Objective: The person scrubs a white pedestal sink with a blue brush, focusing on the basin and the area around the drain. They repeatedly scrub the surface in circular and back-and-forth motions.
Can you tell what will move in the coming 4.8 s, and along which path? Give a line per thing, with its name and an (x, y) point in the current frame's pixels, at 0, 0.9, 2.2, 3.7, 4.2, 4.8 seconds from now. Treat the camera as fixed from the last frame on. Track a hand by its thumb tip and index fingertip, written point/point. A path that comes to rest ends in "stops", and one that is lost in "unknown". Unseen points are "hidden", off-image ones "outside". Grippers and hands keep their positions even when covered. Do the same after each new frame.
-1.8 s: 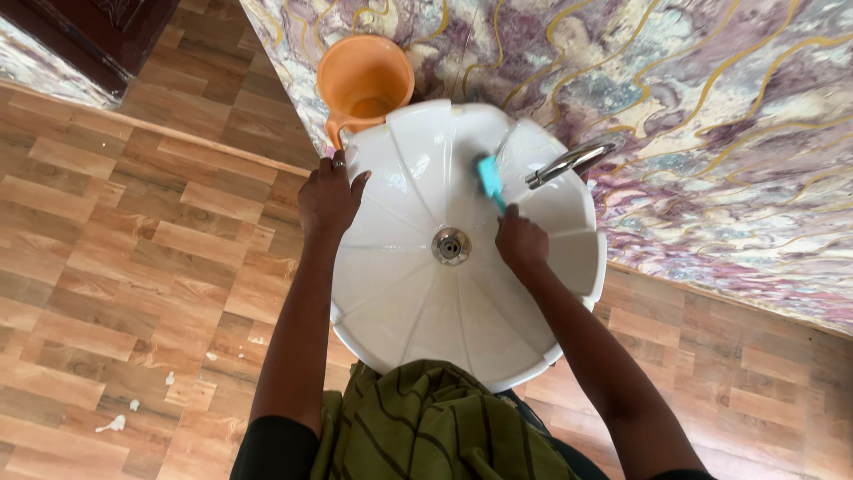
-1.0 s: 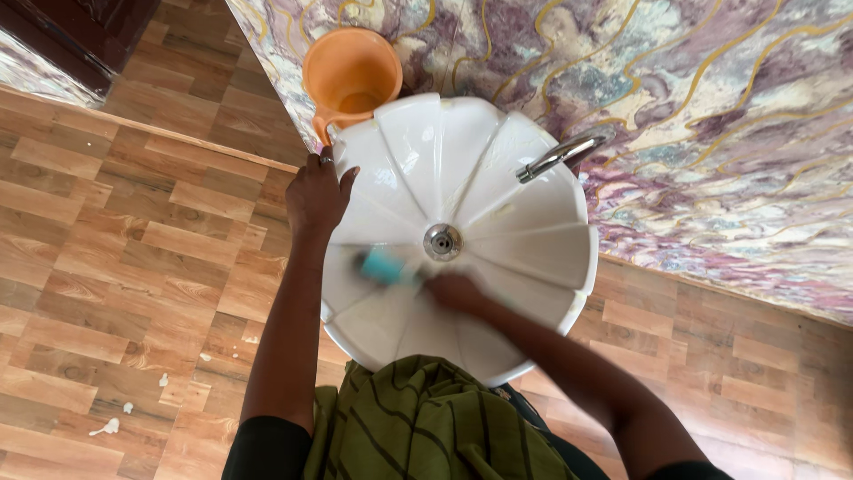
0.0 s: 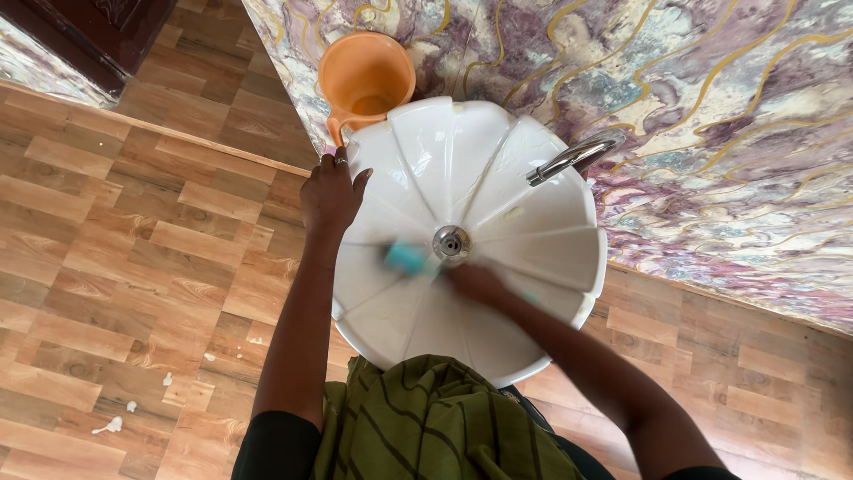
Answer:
turquoise scrub brush: (437, 268) (415, 303) (493, 206) (451, 253) (437, 271) (479, 211)
right hand: (456, 270)/(460, 271) (440, 303)/(444, 303) (489, 228)/(496, 225) (462, 258)/(466, 248) (457, 277)/(458, 271) (487, 225)/(493, 222)

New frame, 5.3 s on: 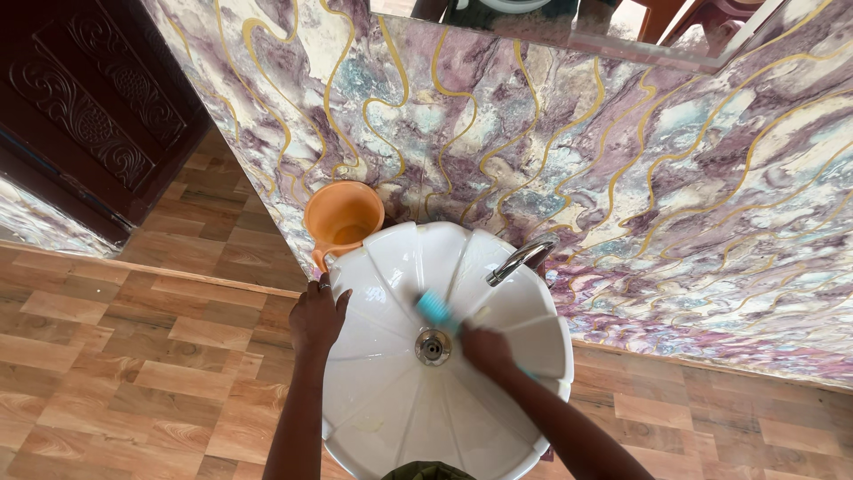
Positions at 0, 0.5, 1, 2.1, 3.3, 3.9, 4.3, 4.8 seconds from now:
turquoise scrub brush: (456, 328) (464, 316) (472, 307) (459, 328) (418, 407) (454, 332) (421, 396) (422, 411)
right hand: (465, 339)/(469, 333) (468, 327)/(477, 324) (472, 325)/(478, 320) (467, 338)/(468, 331) (437, 406)/(441, 401) (464, 339)/(468, 329) (440, 394)/(441, 383) (442, 408)/(443, 400)

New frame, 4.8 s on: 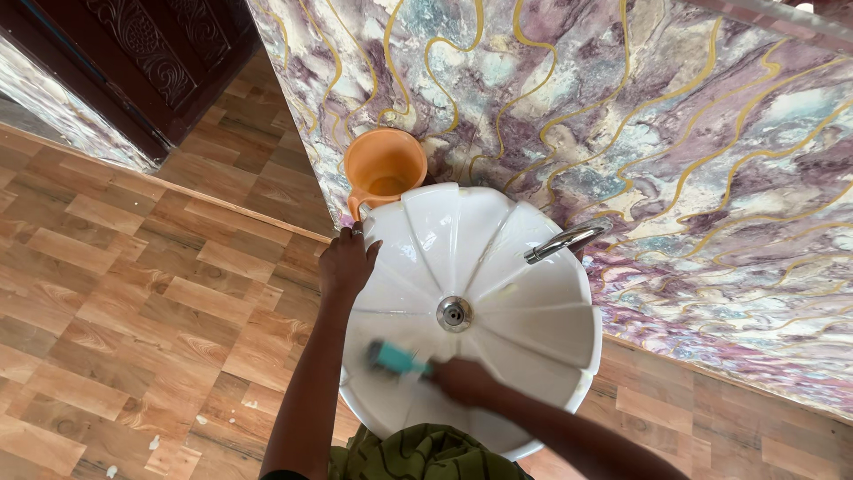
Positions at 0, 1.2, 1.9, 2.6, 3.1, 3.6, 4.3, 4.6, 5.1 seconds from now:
turquoise scrub brush: (425, 368) (483, 282) (422, 361) (499, 272) (507, 267) (499, 265) (414, 361) (511, 267) (441, 308)
left hand: (378, 244)/(357, 231) (383, 246)/(359, 231) (382, 244)/(358, 232) (384, 246)/(360, 231) (383, 247)/(359, 232) (382, 245)/(358, 231) (381, 241)/(357, 225) (383, 243)/(360, 229) (395, 270)/(369, 253)
right hand: (445, 369)/(447, 361) (481, 298)/(489, 303) (443, 359)/(450, 361) (489, 287)/(498, 290) (496, 280)/(504, 284) (498, 275)/(508, 279) (441, 355)/(449, 348) (504, 281)/(513, 283) (448, 313)/(444, 309)

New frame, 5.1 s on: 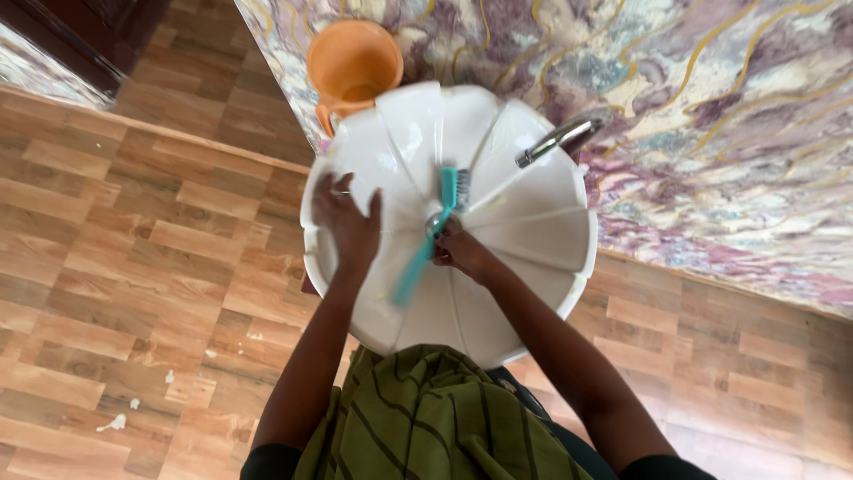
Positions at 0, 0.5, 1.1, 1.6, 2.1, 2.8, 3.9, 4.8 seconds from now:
turquoise scrub brush: (432, 235) (466, 259) (480, 262) (477, 247) (475, 250) (415, 176) (406, 154) (409, 173)
left hand: (378, 195)/(348, 179) (447, 267)/(452, 256) (459, 266)/(450, 265) (454, 264)/(457, 246) (465, 266)/(466, 249) (416, 194)/(408, 188) (401, 193)/(400, 187) (416, 198)/(411, 200)
right hand: (440, 239)/(435, 235) (543, 204)/(549, 196) (547, 198)/(564, 176) (565, 190)/(569, 156) (565, 191)/(578, 160) (571, 192)/(587, 161) stops

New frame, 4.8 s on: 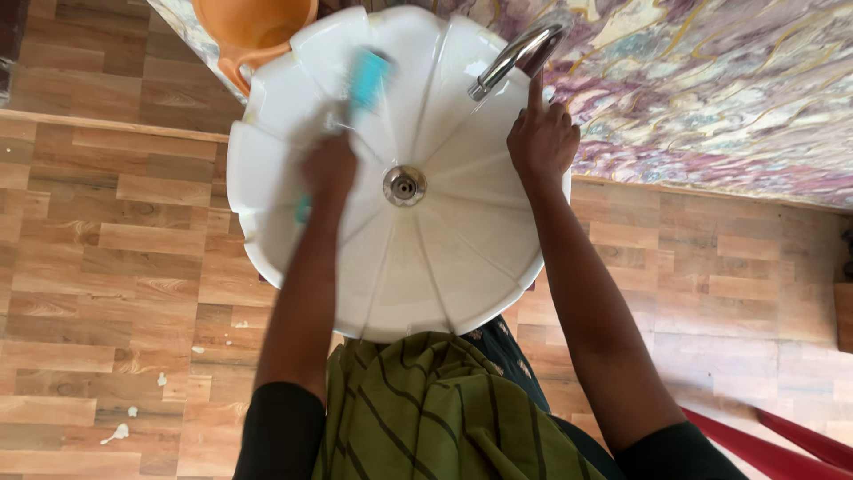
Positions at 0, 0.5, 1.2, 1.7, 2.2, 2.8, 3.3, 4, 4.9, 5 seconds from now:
turquoise scrub brush: (349, 120) (362, 129) (383, 140) (366, 126) (361, 119) (394, 169) (374, 170) (411, 197) (439, 215) (437, 207)
left hand: (362, 147)/(359, 150) (362, 151)/(361, 154) (377, 163)/(379, 155) (365, 152)/(363, 140) (358, 154)/(359, 144) (378, 182)/(378, 177) (366, 192)/(366, 191) (387, 208)/(382, 212) (412, 226)/(426, 208) (415, 223)/(407, 227)

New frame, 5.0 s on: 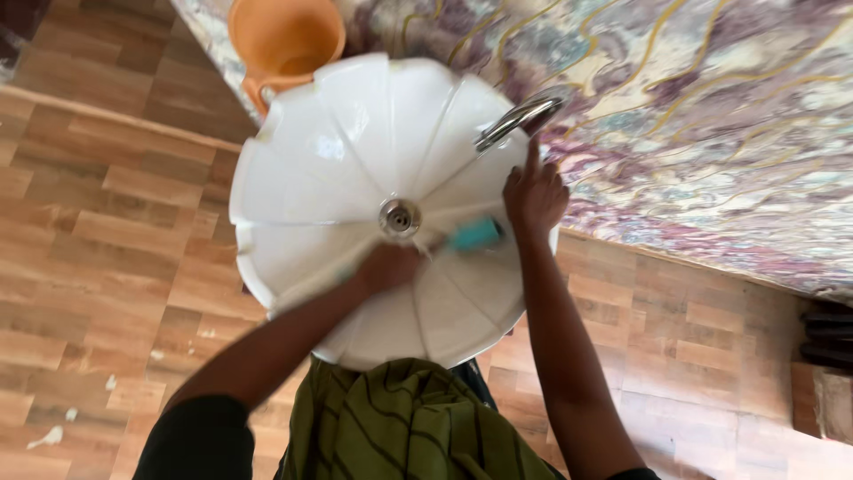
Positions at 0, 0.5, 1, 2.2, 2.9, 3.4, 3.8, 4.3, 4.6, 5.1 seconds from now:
turquoise scrub brush: (437, 248) (443, 259) (439, 258) (368, 127) (424, 232) (398, 213) (370, 153) (367, 138) (445, 277) (439, 278)
left hand: (415, 260)/(407, 263) (420, 269)/(420, 269) (405, 255)/(394, 260) (360, 168)/(352, 159) (414, 252)/(406, 253) (388, 241)/(399, 232) (362, 185)/(358, 184) (370, 187)/(360, 188) (394, 251)/(384, 254) (395, 259)/(405, 248)

